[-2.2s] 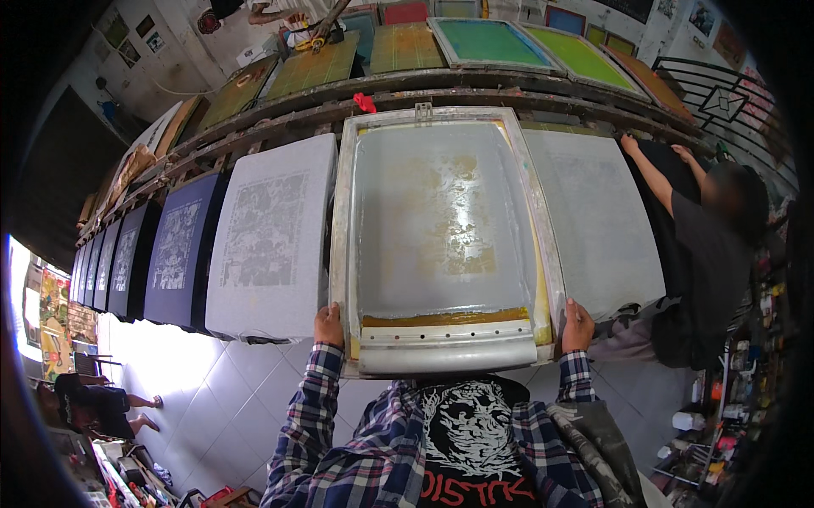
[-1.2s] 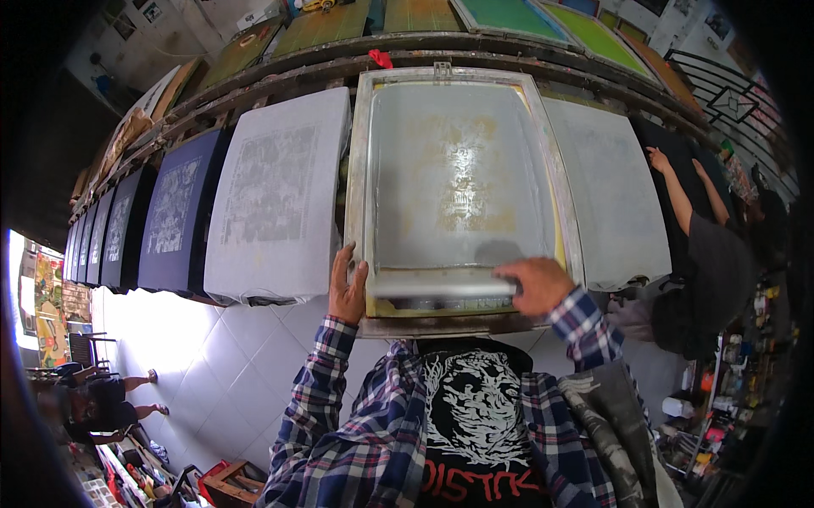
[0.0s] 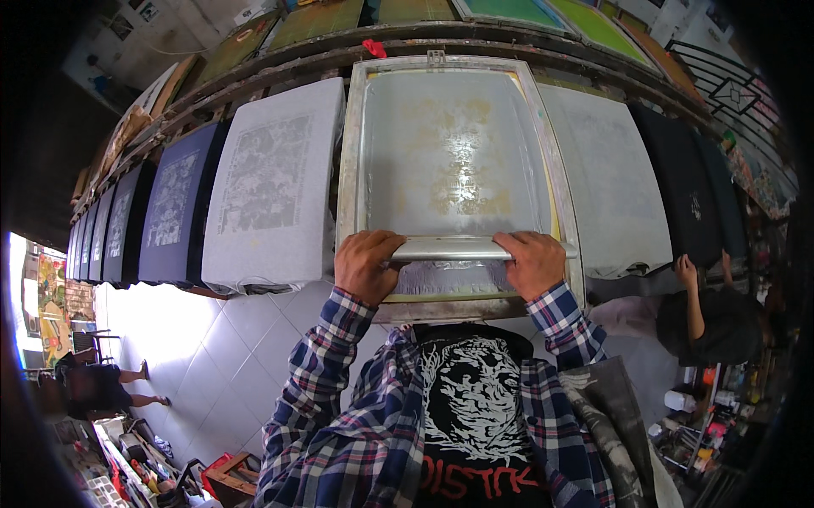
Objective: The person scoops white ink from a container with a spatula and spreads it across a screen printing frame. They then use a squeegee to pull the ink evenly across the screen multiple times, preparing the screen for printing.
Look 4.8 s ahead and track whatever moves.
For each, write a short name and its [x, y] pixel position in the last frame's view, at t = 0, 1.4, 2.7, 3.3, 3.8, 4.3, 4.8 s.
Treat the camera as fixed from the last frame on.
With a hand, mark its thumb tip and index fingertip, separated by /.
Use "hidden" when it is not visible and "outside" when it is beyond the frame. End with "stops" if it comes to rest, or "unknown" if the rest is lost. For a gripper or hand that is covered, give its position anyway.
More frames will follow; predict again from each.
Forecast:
aluminum screen printing frame: [450, 171] [454, 167] [541, 292] [601, 456] [629, 490] [648, 494] [657, 503]
metal squeegee with amber blade: [449, 249] [461, 299] [474, 420] outside outside outside outside
left hand: [393, 262]/[402, 240] [344, 271]/[342, 269] [345, 334]/[366, 326] [477, 473]/[478, 457] [574, 485]/[559, 477] [610, 490]/[601, 482] outside/[610, 503]
right hand: [512, 250]/[501, 240] [569, 275]/[581, 279] [599, 419]/[586, 420] outside outside outside outside

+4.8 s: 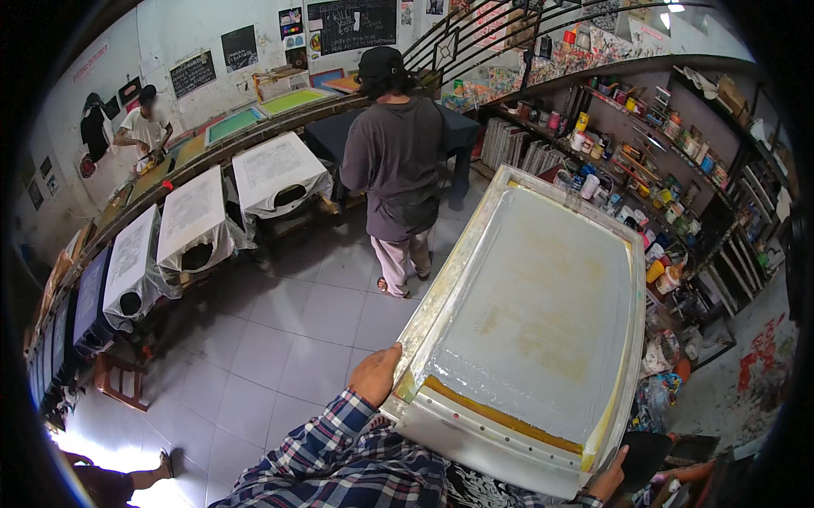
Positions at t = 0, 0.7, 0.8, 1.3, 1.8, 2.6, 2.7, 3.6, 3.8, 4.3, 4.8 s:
aluminum screen printing frame: [534, 315] [515, 321] [512, 320] [511, 324] [523, 321] [520, 327] [518, 326] [519, 325] [523, 327] [528, 329] [532, 318]
metal squeegee with amber blade: [490, 433] [508, 431] [507, 432] [502, 431] [499, 432] [495, 435] [494, 435] [496, 433] [496, 434] [499, 437] [500, 426]
left hand: [399, 350]/[397, 353] [405, 398]/[401, 389] [402, 400]/[398, 392] [405, 395]/[398, 394] [404, 383]/[400, 384] [400, 378]/[399, 384] [400, 381]/[396, 384] [403, 381]/[396, 380] [406, 384]/[401, 376] [401, 392]/[403, 375] [413, 356]/[411, 363]
right hand: [626, 447]/[607, 452] [628, 404]/[618, 408] [628, 400]/[616, 404] [625, 403]/[609, 410] [626, 418]/[610, 423] [621, 427]/[603, 432] [620, 426]/[602, 431] [624, 423]/[606, 427] [622, 427]/[606, 431] [623, 435]/[606, 439] [624, 436]/[605, 442]

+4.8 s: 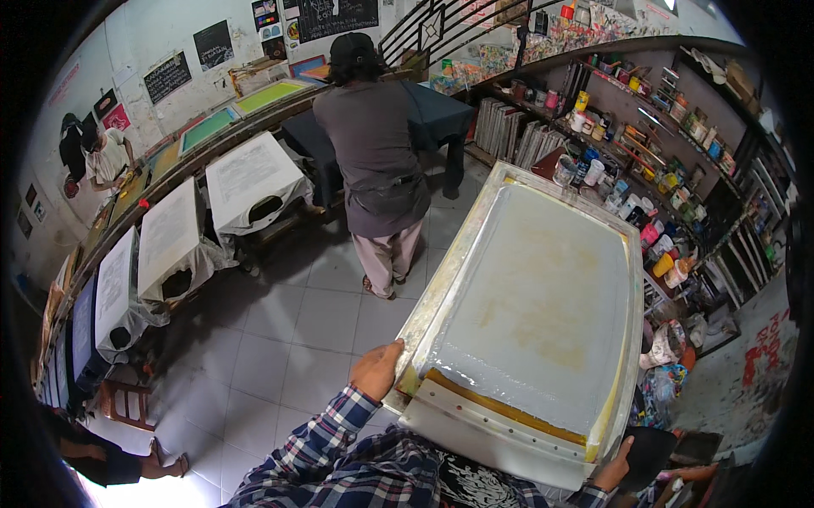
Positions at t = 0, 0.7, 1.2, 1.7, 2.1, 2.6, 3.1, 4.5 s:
aluminum screen printing frame: [532, 305] [538, 206] [519, 165] [463, 138] [421, 138] [419, 139] [423, 139] [426, 129]
metal squeegee with amber blade: [496, 424] [547, 277] [541, 211] [501, 164] [468, 154] [468, 154] [474, 154] [469, 140]
left hand: [399, 344]/[399, 353] [459, 223]/[451, 239] [458, 184]/[456, 190] [431, 162]/[428, 163] [404, 171]/[399, 172] [413, 168]/[408, 174] [415, 174]/[411, 179] [419, 153]/[404, 158]
right hand: [632, 438]/[612, 444] [653, 273]/[641, 289] [626, 196]/[620, 212] [557, 135]/[558, 152] [503, 122]/[509, 139] [496, 123]/[502, 138] [500, 120]/[506, 135] [498, 143]/[483, 134]

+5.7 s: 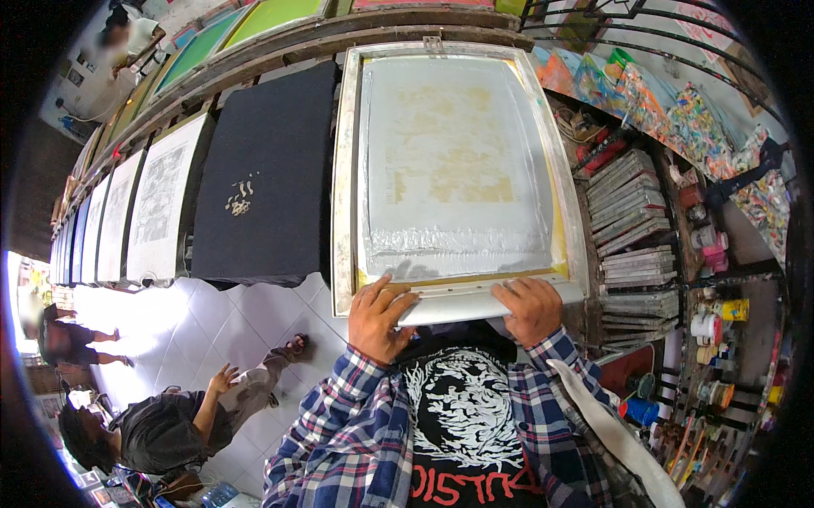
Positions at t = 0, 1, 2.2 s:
metal squeegee with amber blade: [454, 302] [458, 262] [435, 76]
left hand: [409, 324]/[416, 289] [404, 284]/[406, 258] [393, 86]/[389, 71]
right hand: [510, 306]/[497, 287] [526, 275]/[514, 247] [490, 80]/[481, 70]

